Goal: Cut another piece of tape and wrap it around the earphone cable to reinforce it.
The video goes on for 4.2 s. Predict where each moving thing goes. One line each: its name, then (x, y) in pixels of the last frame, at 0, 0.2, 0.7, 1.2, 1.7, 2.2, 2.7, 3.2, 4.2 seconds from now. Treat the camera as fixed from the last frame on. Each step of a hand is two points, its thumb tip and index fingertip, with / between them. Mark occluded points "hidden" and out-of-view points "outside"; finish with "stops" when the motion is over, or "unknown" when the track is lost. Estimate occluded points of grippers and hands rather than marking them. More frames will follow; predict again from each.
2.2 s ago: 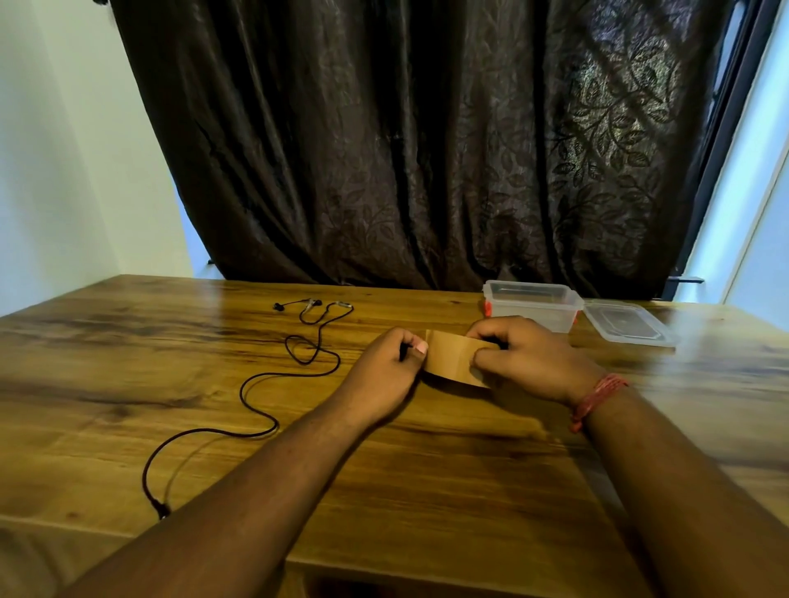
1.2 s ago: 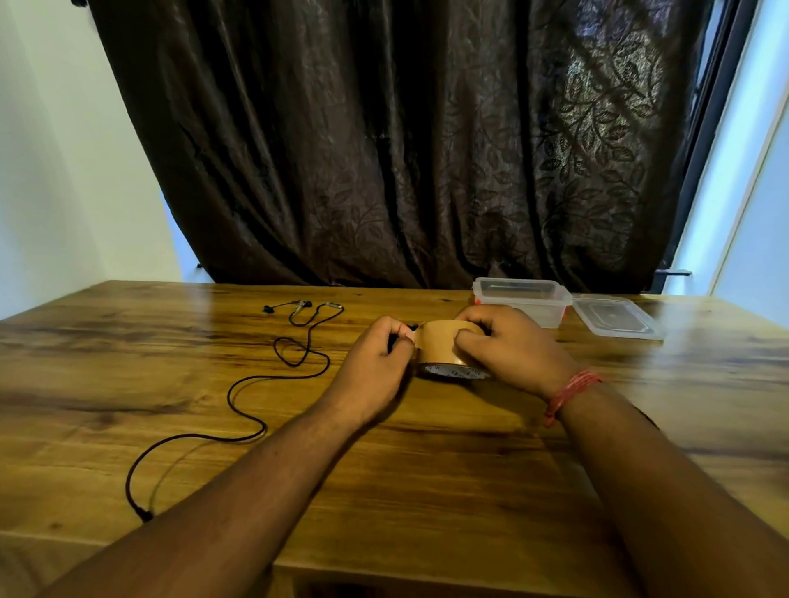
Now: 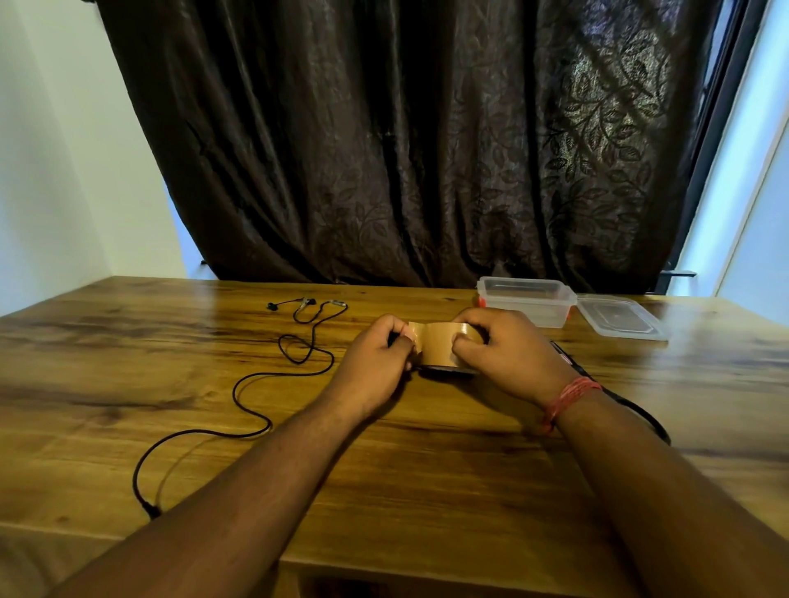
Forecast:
black scissors: (595, 385) (595, 385) (595, 385) (595, 385) (595, 413) (590, 428) (432, 398) (432, 396) (429, 390)
black earphones, small bundle: (408, 366) (405, 367) (409, 359) (396, 362) (398, 366) (396, 366) (395, 360) (389, 358) (386, 358)
left hand: (410, 331)/(418, 341) (412, 327)/(416, 344) (412, 329)/(419, 341) (406, 324)/(410, 333) (408, 326)/(417, 335) (405, 324)/(414, 336) (399, 325)/(402, 331) (392, 323)/(396, 327) (391, 322)/(401, 326)
right hand: (453, 340)/(447, 336) (451, 342)/(444, 336) (450, 343)/(443, 332) (517, 354)/(524, 342) (602, 430)/(633, 426) (629, 461)/(652, 460) (482, 415)/(463, 488) (468, 401)/(456, 489) (448, 392)/(438, 466)

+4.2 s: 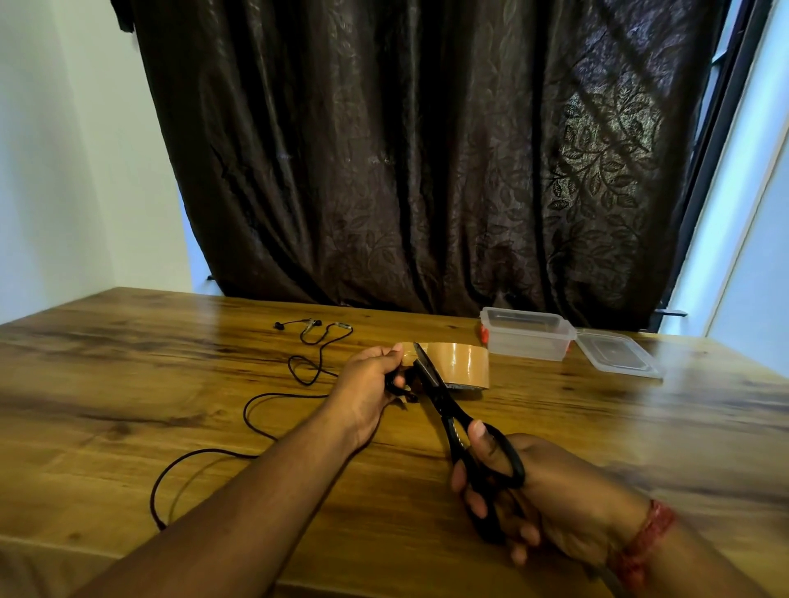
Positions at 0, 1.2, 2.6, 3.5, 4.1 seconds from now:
brown packing tape roll: (459, 366) (466, 381) (453, 376) (462, 364) (462, 364)
black scissors: (459, 422) (599, 450) (604, 438) stops
small piece of brown tape: hidden (416, 371) (392, 345) (453, 352) (449, 333)
black earphones, small bundle: (397, 385) (413, 392) (387, 370) (439, 381) (430, 371)
left hand: (403, 350)/(412, 354) (409, 357)/(417, 368) (386, 339)/(402, 345) (428, 366)/(451, 353) (417, 356)/(429, 353)
right hand: (465, 423)/(452, 495) (594, 462)/(620, 478) (457, 367)/(459, 357) (463, 353)/(458, 357) (426, 371)/(449, 340)

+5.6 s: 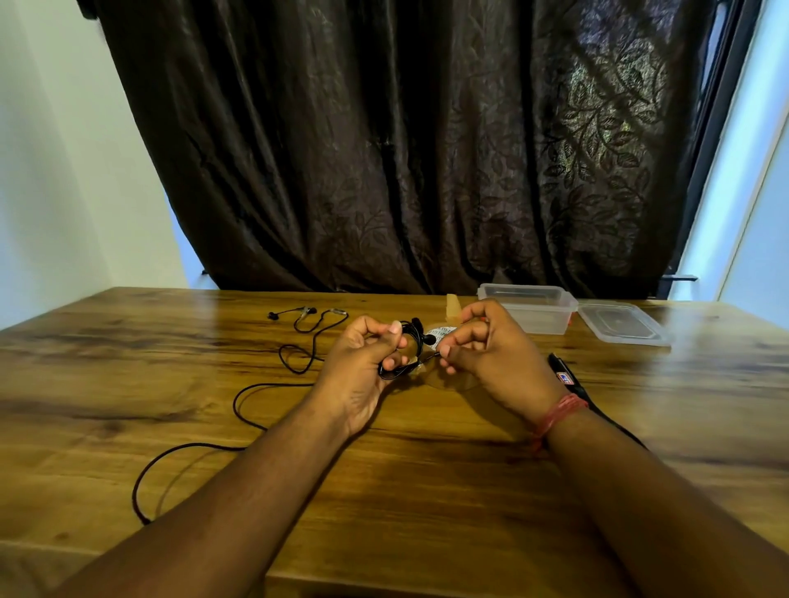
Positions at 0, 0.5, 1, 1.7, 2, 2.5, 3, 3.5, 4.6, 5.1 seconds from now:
small piece of brown tape: (452, 308) (442, 305) (433, 296) (438, 292) (444, 298) (436, 300) (458, 290) (421, 337) (443, 323) (429, 333)
black earphones, small bundle: (407, 346) (415, 353) (418, 353) (424, 365) (415, 376) (421, 386) (422, 365) (409, 373) (409, 347) (418, 361)
left hand: (401, 328)/(395, 332) (405, 331)/(402, 338) (408, 333)/(403, 346) (422, 343)/(415, 347) (423, 345)/(417, 346) (435, 354)/(427, 362) (417, 339)/(411, 339) (408, 331)/(405, 333) (402, 326)/(397, 330) (413, 331)/(408, 336)
right hand: (443, 352)/(455, 319) (434, 351)/(444, 316) (429, 355)/(433, 307) (427, 354)/(440, 300) (427, 355)/(441, 308) (432, 366)/(436, 309) (442, 331)/(458, 302) (427, 344)/(422, 355) (443, 328)/(445, 336) (430, 339)/(432, 342)

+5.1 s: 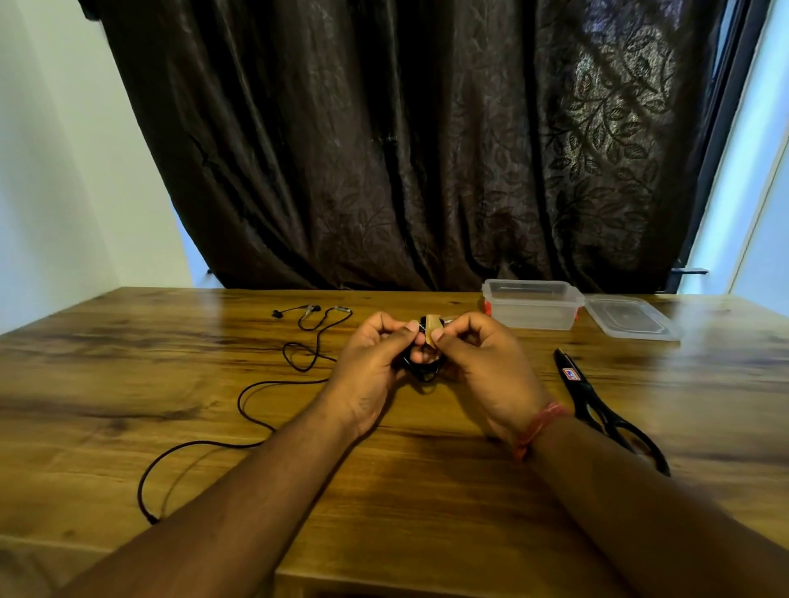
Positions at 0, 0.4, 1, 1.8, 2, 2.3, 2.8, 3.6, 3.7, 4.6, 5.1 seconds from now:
small piece of brown tape: (433, 329) (430, 334) (420, 344) (427, 346) (430, 348) (423, 339) (429, 333) (435, 341) (436, 341) hidden hidden
black earphones, small bundle: (422, 358) (425, 369) (420, 350) (430, 350) (433, 354) (427, 343) (434, 346) (440, 357) (441, 357) (449, 367) (441, 360)
left hand: (416, 328)/(411, 332) (419, 329)/(412, 339) (411, 333)/(406, 338) (425, 329)/(421, 344) (430, 337)/(424, 344) (420, 324)/(416, 335) (423, 325)/(415, 333) (434, 335)/(432, 336) (435, 335)/(433, 336) (444, 350)/(442, 348) (437, 338)/(431, 343)
right hand: (433, 335)/(435, 339) (430, 333)/(435, 341) (420, 341)/(426, 354) (431, 337)/(438, 354) (433, 342)/(441, 357) (424, 339)/(429, 350) (426, 340)/(435, 320) (433, 346)/(438, 324) (432, 350)/(433, 328) (455, 331)/(447, 317) (454, 326)/(444, 316)

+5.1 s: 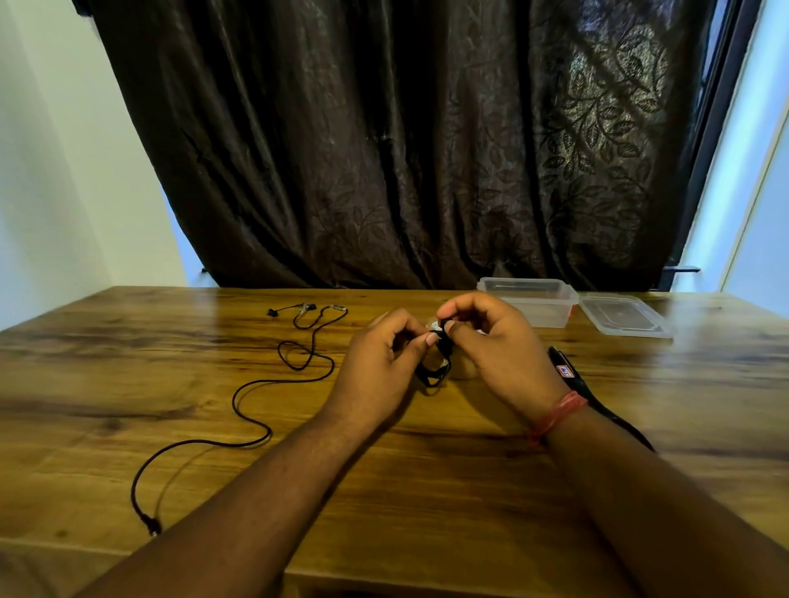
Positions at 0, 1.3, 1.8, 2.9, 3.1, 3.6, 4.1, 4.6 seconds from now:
black earphones, small bundle: (435, 358) (453, 370) (448, 379) (436, 359) (435, 361) (422, 382) (418, 370) (413, 394)
left hand: (432, 335)/(426, 340) (439, 362)/(449, 349) (435, 358)/(454, 339) (434, 333)/(429, 333) (430, 335)/(423, 337) (415, 352)/(418, 344) (416, 336)/(413, 335) (427, 355)/(418, 354)
right hand: (448, 323)/(439, 313) (452, 349)/(446, 350) (455, 348)/(448, 349) (446, 322)/(442, 325) (440, 327)/(440, 331) (424, 360)/(421, 350) (426, 347)/(424, 337) (423, 356)/(430, 359)

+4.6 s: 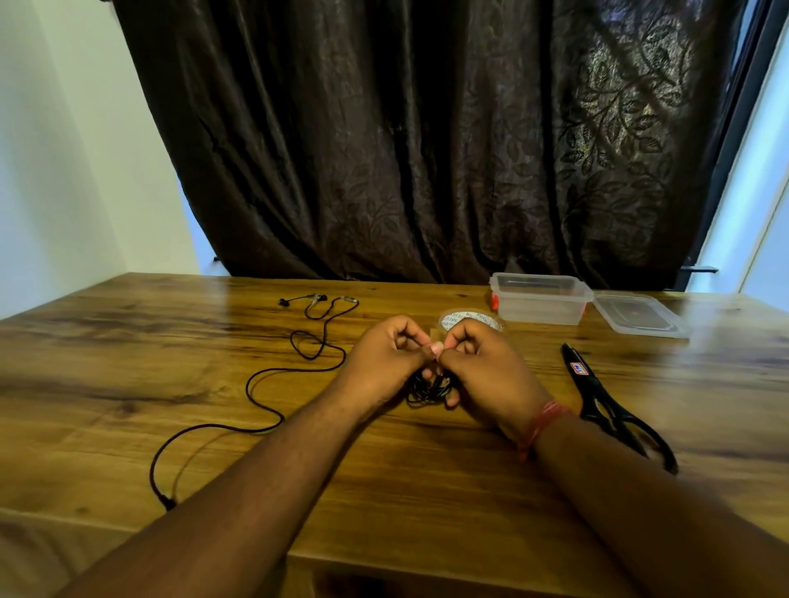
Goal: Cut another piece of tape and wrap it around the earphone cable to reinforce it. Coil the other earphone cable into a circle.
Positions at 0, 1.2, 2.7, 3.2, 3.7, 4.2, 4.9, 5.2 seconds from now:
black earphones, small bundle: (429, 386) (408, 395) stops
black earphones with long cable: (271, 370) (271, 370) (243, 399) (358, 326) (332, 329) (370, 330) (312, 318) (333, 342)
left hand: (440, 348)/(432, 347) (399, 337)/(412, 350) (192, 419)/(212, 424) (353, 322)/(371, 326) (321, 306)/(335, 292) (364, 330)/(383, 339) (293, 300)/(315, 278) (332, 324)/(350, 319)
right hand: (437, 349)/(444, 352) (453, 353)/(438, 353) (220, 409)/(220, 415) (371, 335)/(360, 325) (350, 347)/(351, 343) (378, 319)/(372, 324) (319, 373)/(323, 383) (335, 345)/(336, 347)

